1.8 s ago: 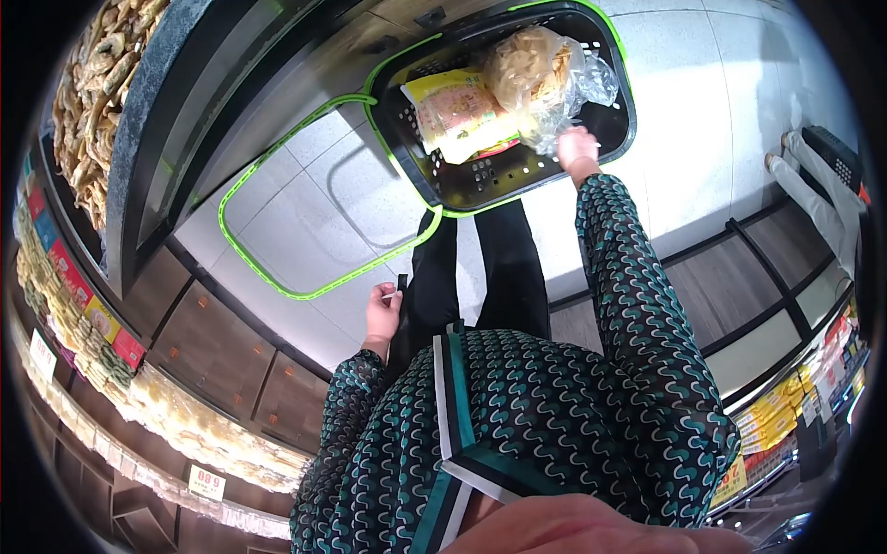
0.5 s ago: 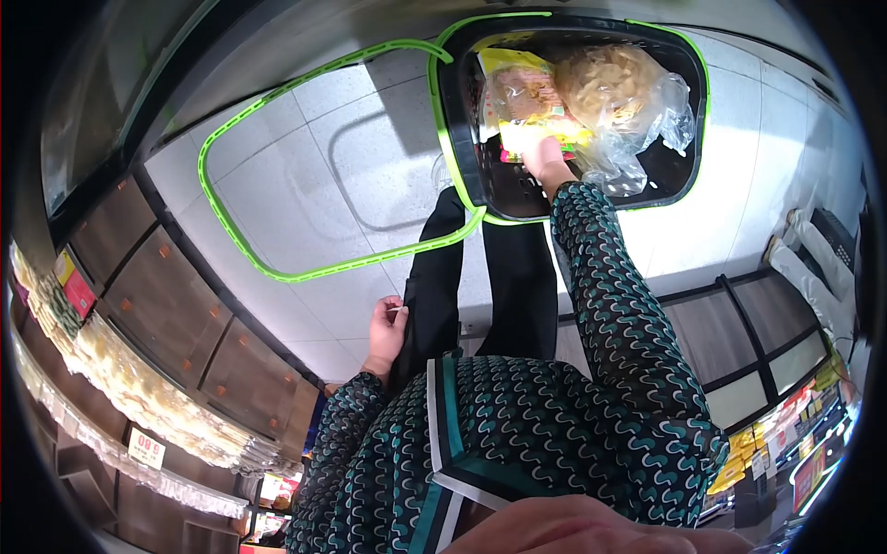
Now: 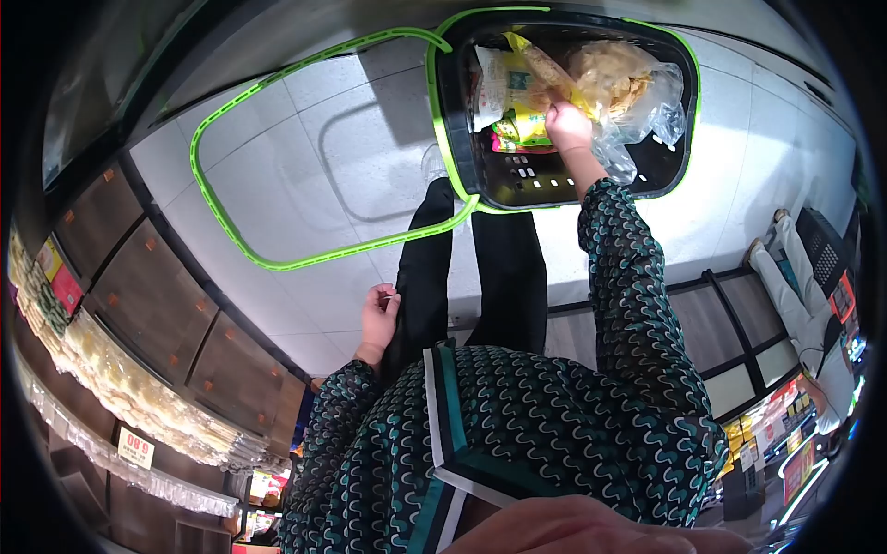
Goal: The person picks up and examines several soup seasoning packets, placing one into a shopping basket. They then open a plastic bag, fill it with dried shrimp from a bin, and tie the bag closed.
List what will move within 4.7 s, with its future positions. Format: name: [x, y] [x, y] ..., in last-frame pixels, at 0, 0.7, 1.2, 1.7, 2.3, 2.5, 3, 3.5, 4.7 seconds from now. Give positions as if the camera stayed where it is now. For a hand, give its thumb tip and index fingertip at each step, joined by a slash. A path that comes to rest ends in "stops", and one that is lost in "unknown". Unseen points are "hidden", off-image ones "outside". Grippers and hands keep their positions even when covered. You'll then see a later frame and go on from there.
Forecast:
yellow food packet: [550, 75] [511, 93] stops
green soup seasoning packet: [516, 132] [496, 133] [489, 148] [480, 369] outside hidden outside outside [291, 474]
pink soup seasoning packet: [504, 145] [497, 147] [479, 148] [460, 214] [504, 207] [567, 196] [541, 199] [603, 178] [531, 163]
left hand: [397, 297]/[391, 288] [394, 299]/[390, 291] [393, 291]/[385, 282] [450, 294]/[443, 237] [476, 468]/[498, 402] [465, 471]/[513, 394] [451, 479]/[472, 411] [314, 439]/[308, 402] [254, 382]/[242, 312]
right hand: [547, 109]/[548, 104] [502, 151]/[508, 135] [519, 169]/[519, 169] [517, 314]/[516, 305] outside unknown

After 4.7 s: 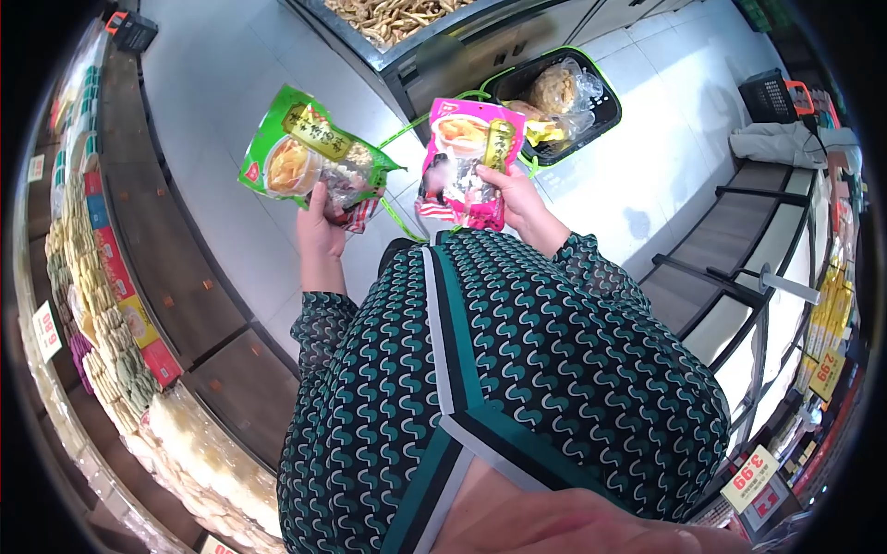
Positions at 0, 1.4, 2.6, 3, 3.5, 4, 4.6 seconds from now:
black shopping basket with green handle: [554, 108] [554, 108] [554, 108] [554, 108] [554, 108] [554, 108] [564, 63]
green soup seasoning packet: [316, 159] [392, 75] [463, 6] outside [505, 0] [504, 56] [433, 109]
pink soup seasoning packet: [470, 163] [527, 262] [559, 114] [581, 90] [617, 83] [527, 101] hidden
left hand: [314, 183]/[315, 173] [379, 89]/[389, 82] [452, 16]/[458, 16] [482, 1]/[484, 1] [496, 5]/[500, 10] [482, 50]/[490, 60] [421, 103]/[423, 112]
right hand: [475, 167]/[475, 154] [520, 283]/[538, 273] [556, 125]/[570, 127] [581, 97]/[591, 97] [621, 90]/[624, 91] [538, 87]/[525, 90] [447, 168]/[463, 182]

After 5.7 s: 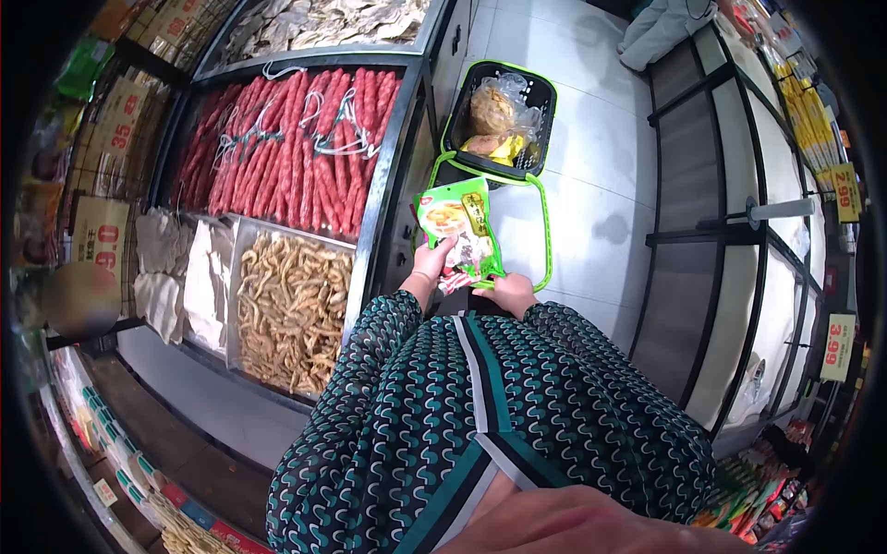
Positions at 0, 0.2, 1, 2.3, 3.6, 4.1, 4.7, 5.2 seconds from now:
black shopping basket with green handle: [500, 122] [510, 87] [507, 40] outside stops
green soup seasoning packet: [460, 233] [473, 176] [442, 93] [241, 155] [224, 236] [232, 237] [233, 230] [218, 184]
pink soup seasoning packet: hidden hidden [430, 31] outside outside hidden hidden hidden
left hand: [453, 238]/[452, 237] [466, 178]/[464, 182] [432, 116]/[432, 109] [246, 177]/[250, 158] [231, 255]/[227, 235] [241, 256]/[237, 234] [244, 250]/[242, 232] [233, 197]/[229, 193]
right hand: [476, 292]/[498, 288] [493, 235]/[516, 236] [519, 157]/[532, 146] outside outside unknown

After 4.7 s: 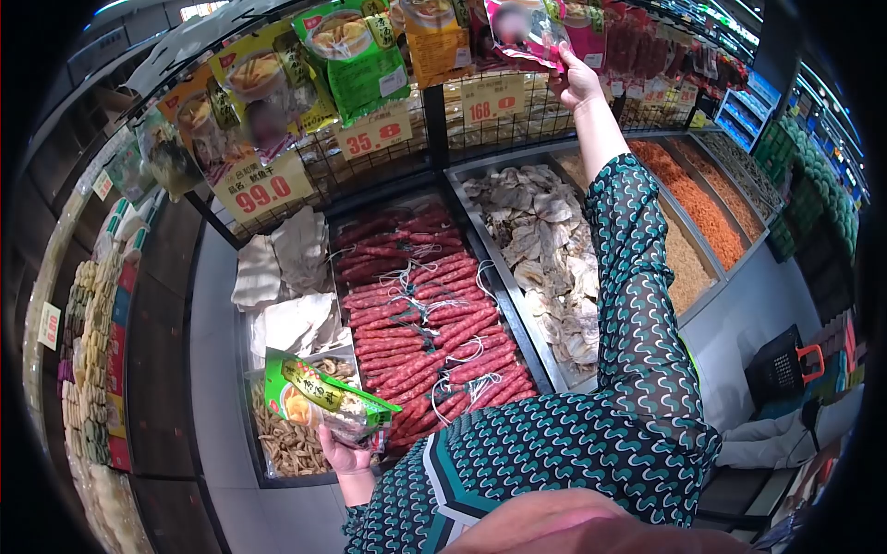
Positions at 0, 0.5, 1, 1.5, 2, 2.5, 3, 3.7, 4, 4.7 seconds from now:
green soup seasoning packet: [327, 399] [347, 370] [382, 334] [385, 291] [351, 60] [350, 62] [358, 76] [361, 64] [353, 52] [347, 51]
pink soup seasoning packet: [527, 28] [503, 26] stops
left hand: [319, 426]/[332, 400] [344, 399]/[348, 380] [349, 359]/[377, 343] [381, 400]/[382, 381] [364, 421]/[368, 406] [358, 418]/[363, 404] [354, 413]/[360, 400] [359, 419]/[365, 406] stops
right hand: [562, 43]/[553, 47] [514, 147]/[499, 161] [438, 353]/[426, 358] [432, 300]/[423, 291] [393, 56]/[382, 65] [389, 55]/[382, 64] [401, 63]/[391, 66] [397, 55]/[392, 63] [368, 87]/[418, 53] [327, 98]/[362, 34]

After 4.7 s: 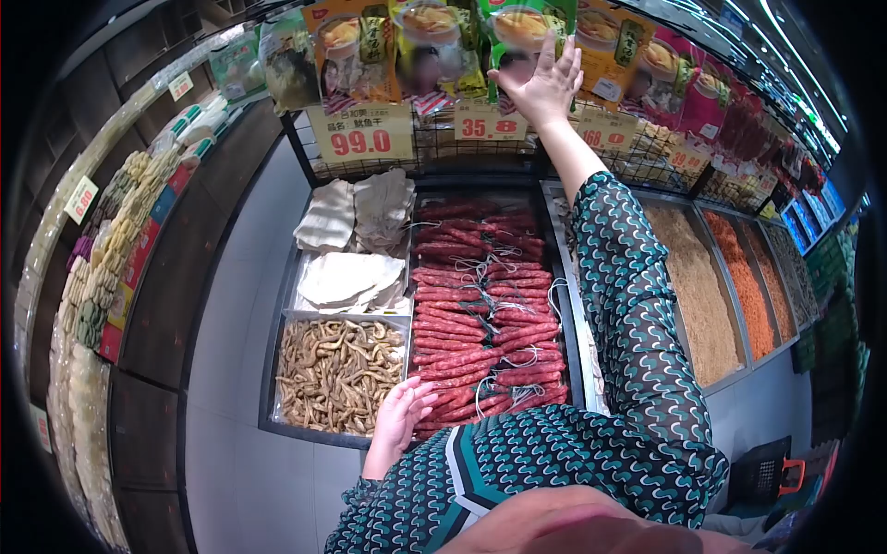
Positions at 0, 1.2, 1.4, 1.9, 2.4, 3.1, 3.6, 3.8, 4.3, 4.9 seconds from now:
green soup seasoning packet: [528, 42] [418, 306] [414, 365] [378, 398] [289, 395] [271, 367] [283, 356] [309, 355] [338, 362] [353, 365]
orange soup seasoning packet: [353, 53] [353, 53] [353, 53] [353, 53] [345, 64] [313, 96] [404, 308] [425, 326] [521, 311] [522, 310]
left hand: [412, 390]/[418, 379] [415, 408]/[417, 373] [427, 406]/[425, 395] [396, 429]/[392, 419] [301, 428]/[300, 413] [275, 401]/[278, 390] [289, 393]/[289, 368] [306, 391]/[311, 371] [339, 394]/[335, 397] [348, 397]/[346, 400]
right hand: [493, 76]/[547, 34] [477, 348]/[454, 311] [460, 407]/[446, 378] [444, 308]/[432, 268] [341, 118]/[396, 78] [331, 106]/[331, 111] [432, 366]/[438, 308] [459, 376]/[457, 325] [533, 350]/[528, 325] [530, 344]/[524, 335]

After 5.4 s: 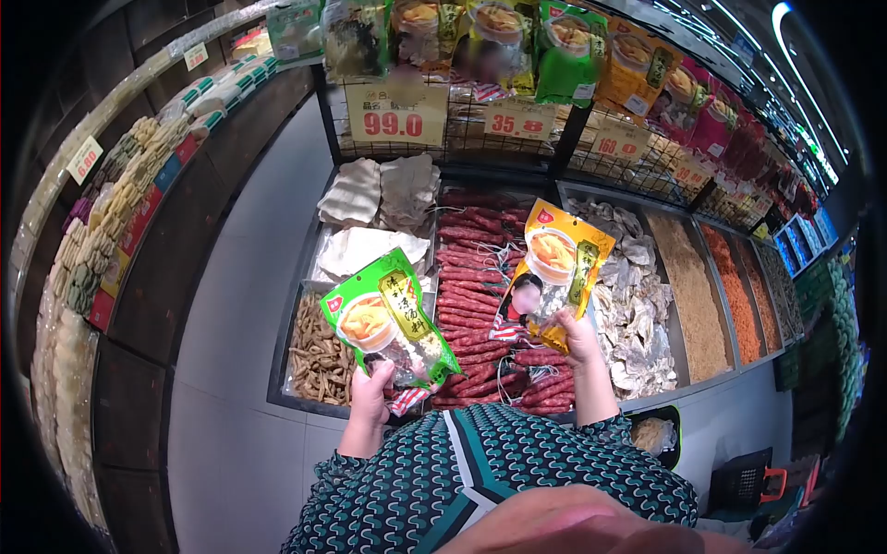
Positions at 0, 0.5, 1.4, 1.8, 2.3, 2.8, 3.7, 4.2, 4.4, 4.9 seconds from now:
green soup seasoning packet: [389, 328] [359, 333] [408, 328] [417, 337] [398, 345] [409, 334] [414, 330] [389, 296] [374, 250] [392, 204]
orange soup seasoning packet: [554, 274] [492, 269] [568, 296] [572, 303] [552, 298] [567, 297] [574, 298] [547, 291] [541, 294] [577, 307]
left hand: [390, 362]/[387, 362] [362, 362]/[359, 365] [397, 363]/[395, 346] [409, 372]/[405, 370] [396, 380]/[391, 382] [401, 373]/[399, 364] [403, 367]/[402, 352] [391, 336]/[389, 315] [380, 294]/[375, 276] [395, 252]/[383, 227]
right hand: [560, 311]/[552, 313] [520, 307]/[514, 308] [560, 327]/[550, 325] [567, 333]/[556, 329] [555, 327]/[543, 325] [562, 327]/[550, 324] [566, 328]/[556, 321] [558, 324]/[549, 323] [559, 325]/[548, 326] [581, 341]/[573, 344]

